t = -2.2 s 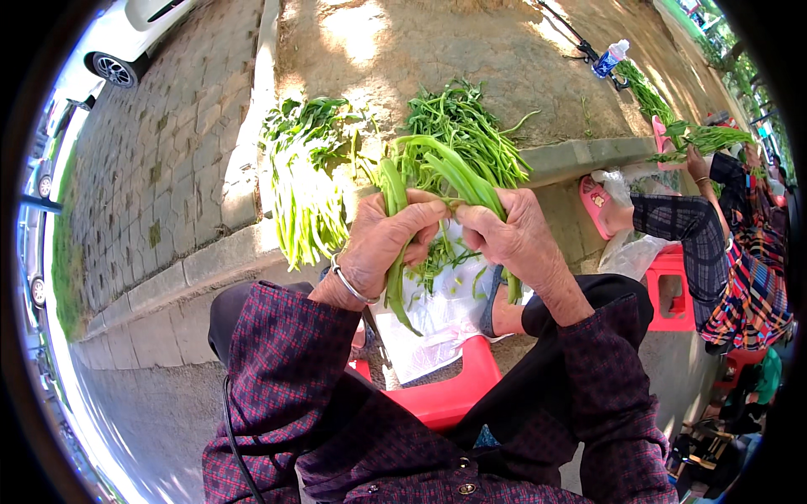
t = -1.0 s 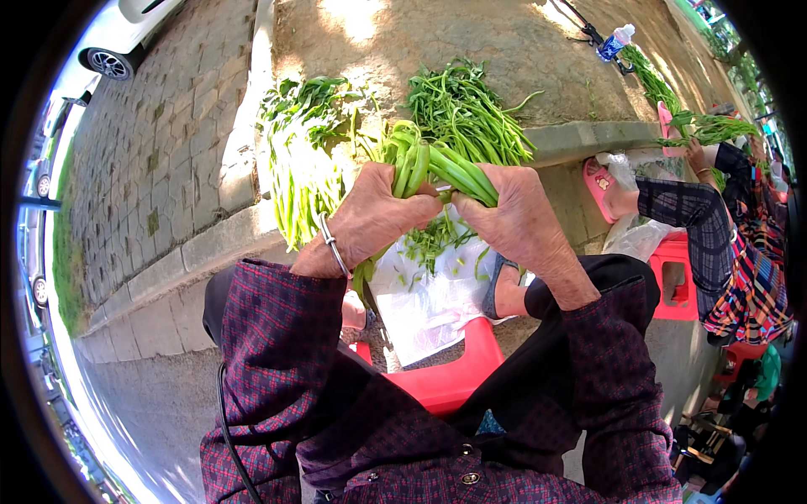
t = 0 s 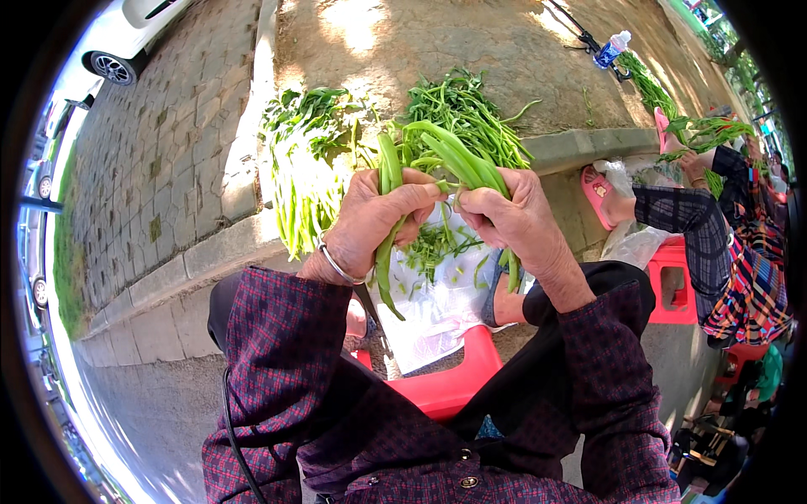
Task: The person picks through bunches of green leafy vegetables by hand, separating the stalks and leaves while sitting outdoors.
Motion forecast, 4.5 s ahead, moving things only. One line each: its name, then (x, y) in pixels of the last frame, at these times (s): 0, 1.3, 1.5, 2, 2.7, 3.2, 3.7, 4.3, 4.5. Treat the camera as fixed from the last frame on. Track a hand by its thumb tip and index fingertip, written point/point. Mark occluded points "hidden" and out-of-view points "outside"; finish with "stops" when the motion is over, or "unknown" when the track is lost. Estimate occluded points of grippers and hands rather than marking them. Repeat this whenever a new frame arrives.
small bunch of green stalks: (390, 179) (411, 193) (406, 188) (394, 181) (399, 183) (409, 198) (409, 193) (400, 185) (401, 183)
thick bunch of green stalks: (474, 169) (467, 199) (469, 183) (472, 180) (477, 172) (462, 209) (463, 195) (469, 183) (476, 175)
left hand: (433, 189)/(438, 194) (446, 225)/(445, 226) (446, 209)/(448, 216) (442, 192)/(442, 202) (438, 209)/(437, 214) (435, 235)/(436, 236) (447, 225)/(449, 225) (443, 196)/(441, 207) (447, 199)/(443, 210)
right hand: (468, 195)/(473, 216) (462, 224)/(468, 226) (465, 207)/(468, 215) (464, 205)/(462, 202) (464, 201)/(466, 191) (456, 236)/(462, 234) (461, 221)/(467, 233) (455, 206)/(456, 200) (458, 199)/(459, 189)

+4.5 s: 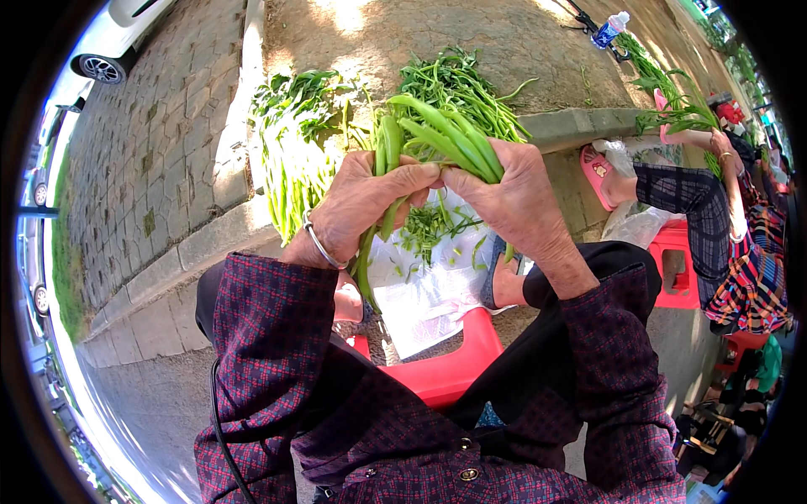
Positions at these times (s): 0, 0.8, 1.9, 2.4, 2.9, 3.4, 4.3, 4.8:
small bunch of green stalks: (387, 157) (394, 169) (388, 157) (404, 167) (408, 180) (393, 157) (381, 153) (379, 150)
thick bunch of green stalks: (468, 146) (454, 179) (460, 156) (460, 159) (454, 188) (460, 150) (467, 143) (477, 126)
left hand: (437, 172)/(433, 185) (433, 203)/(436, 200) (433, 182)/(433, 183) (432, 203)/(431, 203) (431, 219)/(441, 210) (441, 176)/(440, 178) (427, 168)/(431, 169) (422, 162)/(423, 180)
right hand: (449, 172)/(450, 163) (450, 204)/(455, 203) (450, 180)/(453, 173) (453, 182)/(462, 182) (454, 213)/(463, 214) (454, 174)/(458, 180) (450, 166)/(450, 168) (465, 145)/(468, 149)

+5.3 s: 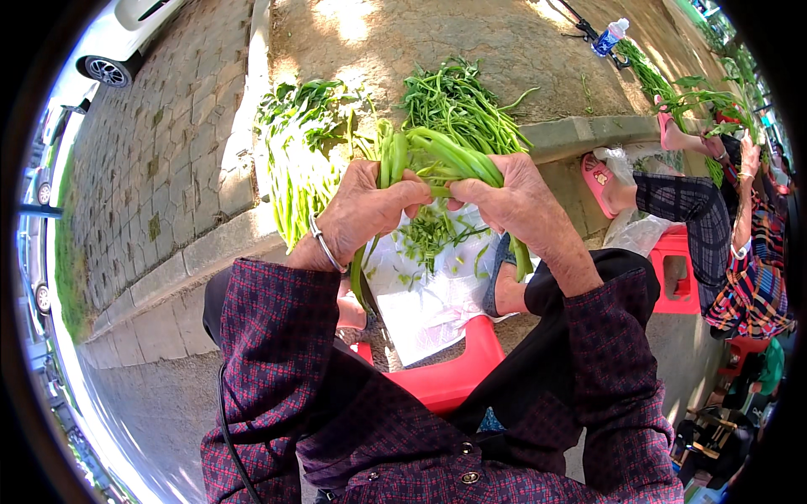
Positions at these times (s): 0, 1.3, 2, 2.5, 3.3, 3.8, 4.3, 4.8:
small bunch of green stalks: (392, 165) (385, 163) (392, 164) (410, 180) (394, 168) (421, 186) (408, 173) (397, 168)
thick bunch of green stalks: (470, 163) (476, 150) (471, 156) (461, 189) (478, 149) (464, 188) (469, 158) (488, 168)
left hand: (431, 190)/(430, 199) (424, 171)/(439, 170) (428, 184)/(433, 190) (441, 208)/(440, 211) (436, 180)/(444, 185) (440, 209)/(441, 212) (443, 190)/(447, 193) (436, 176)/(441, 185)
right hand: (460, 190)/(461, 199) (466, 173)/(464, 176) (460, 183)/(462, 182) (457, 212)/(462, 213) (467, 171)/(470, 181) (458, 206)/(467, 208) (461, 182)/(463, 195) (477, 147)/(462, 176)

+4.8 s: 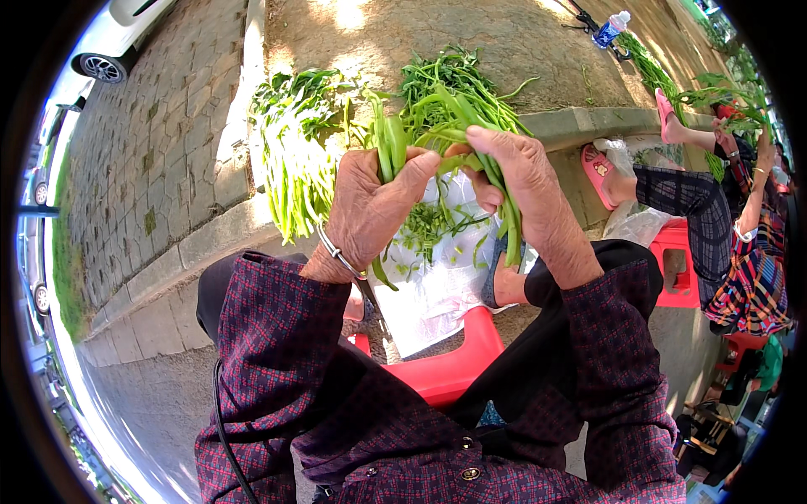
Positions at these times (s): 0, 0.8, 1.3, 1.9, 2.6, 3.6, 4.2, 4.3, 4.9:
small bunch of green stalks: (391, 155) (386, 151) (416, 172) (345, 144) (355, 143) (375, 142) (398, 149) (397, 149) (417, 169)
thick bunch of green stalks: (485, 154) (474, 151) (466, 151) (487, 149) (522, 130) (534, 121) (483, 139) (482, 139) (516, 128)
left hand: (431, 162)/(437, 171) (422, 159)/(420, 146) (431, 182)/(431, 187) (391, 144)/(399, 154) (400, 141)/(408, 156) (428, 145)/(435, 157) (448, 156)/(449, 158) (447, 157)/(447, 159) (462, 203)/(454, 202)
right hand: (475, 132)/(459, 162) (456, 150)/(451, 186) (449, 161)/(454, 193) (474, 130)/(462, 167) (523, 101)/(499, 132) (539, 94)/(510, 127) (486, 120)/(463, 163) (486, 119)/(465, 161) (514, 103)/(498, 137)

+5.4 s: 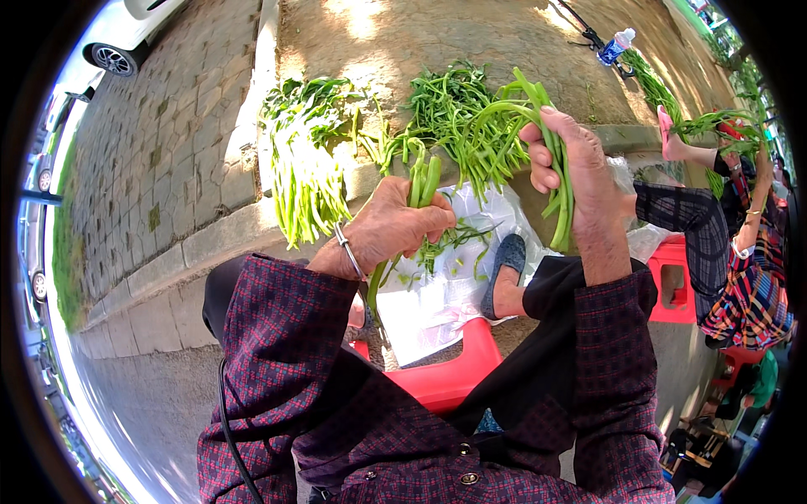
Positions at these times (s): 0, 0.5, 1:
small bunch of green stalks: (422, 189) (419, 172) (416, 165)
thick bunch of green stalks: (550, 136) (530, 144) (497, 161)
left hand: (457, 217)/(452, 222) (453, 180)/(458, 188) (455, 172)/(461, 166)
right hand: (548, 111)/(530, 136) (531, 122)/(511, 149) (497, 139)/(479, 178)

